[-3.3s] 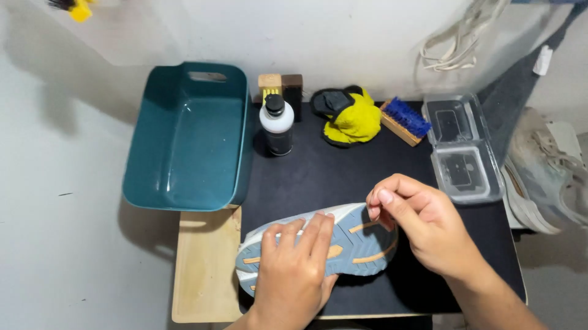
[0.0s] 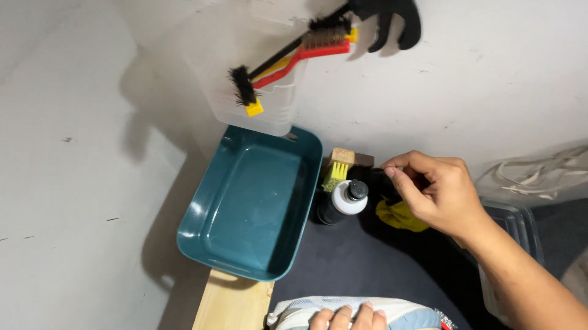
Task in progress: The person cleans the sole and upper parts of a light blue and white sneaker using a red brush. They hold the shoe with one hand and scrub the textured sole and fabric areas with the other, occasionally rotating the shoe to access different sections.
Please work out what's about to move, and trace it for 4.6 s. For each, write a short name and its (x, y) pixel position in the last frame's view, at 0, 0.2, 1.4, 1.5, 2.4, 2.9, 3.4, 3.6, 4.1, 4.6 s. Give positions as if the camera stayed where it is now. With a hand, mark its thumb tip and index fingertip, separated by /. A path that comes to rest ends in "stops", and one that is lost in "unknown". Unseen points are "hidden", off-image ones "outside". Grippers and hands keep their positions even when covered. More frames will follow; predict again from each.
light blue and white sneaker: (360, 316) outside outside outside outside outside outside outside outside outside
red brush: (446, 325) (446, 325) outside outside outside outside outside outside outside outside
left hand: (382, 309)/(377, 311) outside/(382, 310) outside outside outside outside outside/(356, 326) outside outside outside
right hand: (391, 171)/(386, 172) (475, 217)/(444, 204) outside outside outside/(547, 323) outside outside outside outside outside

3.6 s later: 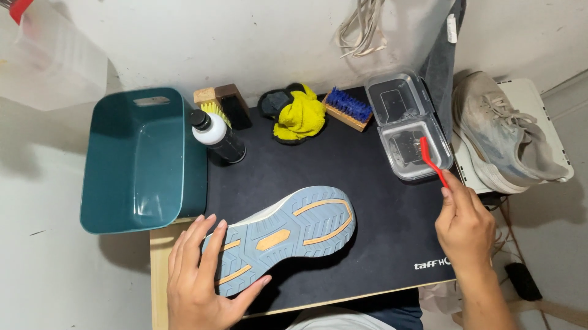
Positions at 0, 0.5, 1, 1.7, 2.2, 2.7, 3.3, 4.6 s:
light blue and white sneaker: (277, 238) (280, 240) (268, 220) (255, 219) (262, 225) (269, 234) (264, 230) (278, 233)
red brush: (439, 173) (445, 176) (436, 178) (428, 183) (435, 184) (435, 184) (437, 185) (444, 182)
left hand: (268, 275)/(223, 224) (283, 262)/(254, 226) (262, 243)/(238, 217) (216, 262)/(210, 233) (235, 264)/(209, 250) (251, 274)/(202, 245) (225, 279)/(199, 227) (257, 284)/(226, 229)
right hand: (451, 191)/(445, 173) (454, 194)/(452, 179) (450, 193)/(451, 179) (448, 191)/(449, 178) (452, 191)/(454, 179) (452, 191)/(452, 179) (452, 189)/(453, 176) (456, 194)/(455, 180)

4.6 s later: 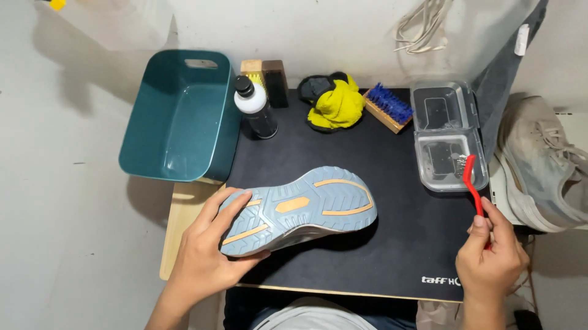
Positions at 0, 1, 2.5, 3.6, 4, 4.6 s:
red brush: (477, 197) (476, 194) (373, 241) (367, 219) (356, 220) (365, 236)
left hand: (266, 253)/(249, 194) (309, 244)/(290, 195) (313, 242)/(301, 192) (312, 238)/(305, 190) stops
right hand: (485, 215)/(487, 201) (483, 214)/(485, 198) (400, 264)/(380, 245) (394, 240)/(373, 220) (387, 242)/(363, 220) (401, 268)/(372, 236)

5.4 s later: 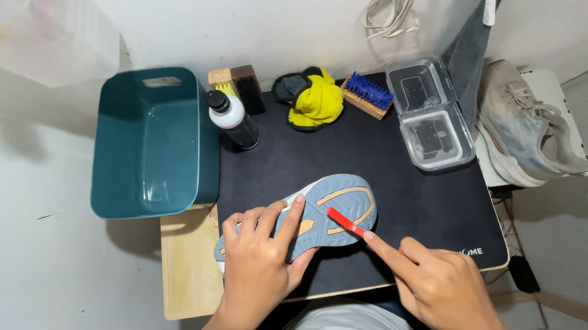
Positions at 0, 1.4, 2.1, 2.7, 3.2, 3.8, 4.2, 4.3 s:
light blue and white sneaker: (299, 225) (304, 221) (306, 224) (307, 226) (305, 223) (306, 235) stops
red brush: (362, 233) (371, 213) (401, 221) (391, 198) (399, 211) (413, 213) (409, 210) (399, 210)
left hand: (316, 246)/(299, 199) (321, 242)/(305, 197) (323, 242)/(306, 199) (321, 245)/(307, 201) (318, 242)/(304, 198) (317, 257)/(298, 213) (328, 252)/(311, 194) (326, 250)/(312, 194)
right hand: (408, 261)/(368, 233) (407, 233)/(378, 213) (427, 243)/(407, 220) (410, 220)/(396, 198) (422, 233)/(402, 208) (432, 229)/(415, 213) (417, 222)/(407, 210) (409, 219)/(401, 207)

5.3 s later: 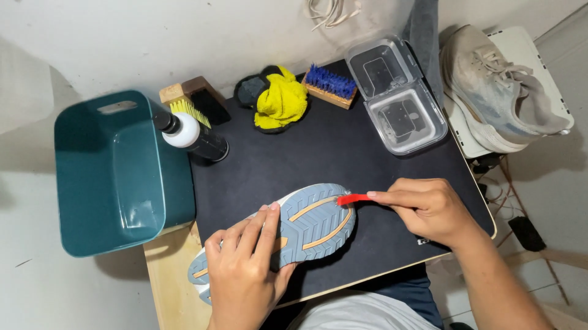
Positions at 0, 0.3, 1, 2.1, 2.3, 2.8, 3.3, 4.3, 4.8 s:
red brush: (374, 197) (344, 203) (380, 196) (365, 216) (371, 234) (370, 228) (359, 214) (366, 223) (372, 225)
right hand: (389, 198)/(370, 196) (358, 204)/(343, 201) (392, 200)/(377, 193) (386, 234)/(368, 215) (393, 256)/(374, 233) (395, 249)/(372, 226) (381, 227)/(362, 211) (391, 244)/(367, 221) (395, 239)/(375, 224)

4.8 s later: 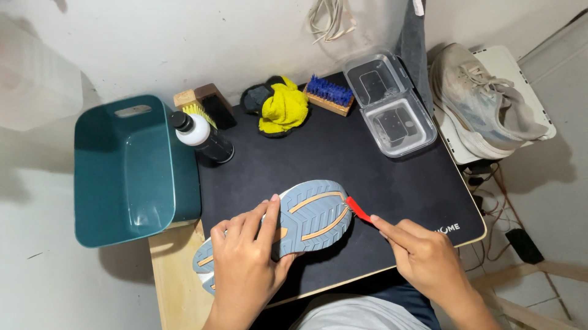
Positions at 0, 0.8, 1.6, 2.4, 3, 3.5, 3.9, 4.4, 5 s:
light blue and white sneaker: (275, 234) (274, 233) (274, 232) (274, 231) (272, 235) (272, 227) (270, 222) stops
red brush: (371, 220) (372, 217) (373, 230) (366, 242) (373, 228) (359, 211) (356, 206) (353, 226) (369, 217)
left hand: (295, 254)/(273, 199) (293, 254)/(274, 197) (292, 254)/(274, 197) (293, 251)/(272, 197) (294, 254)/(271, 201) (296, 241)/(267, 194) (295, 233)/(263, 185) (296, 234)/(262, 184) (300, 232)/(261, 182)
right hand: (393, 234)/(374, 218) (393, 231)/(373, 213) (393, 250)/(375, 227) (393, 270)/(368, 241) (389, 247)/(375, 222) (374, 232)/(361, 206) (369, 227)/(357, 200) (370, 250)/(355, 220) (383, 234)/(370, 210)

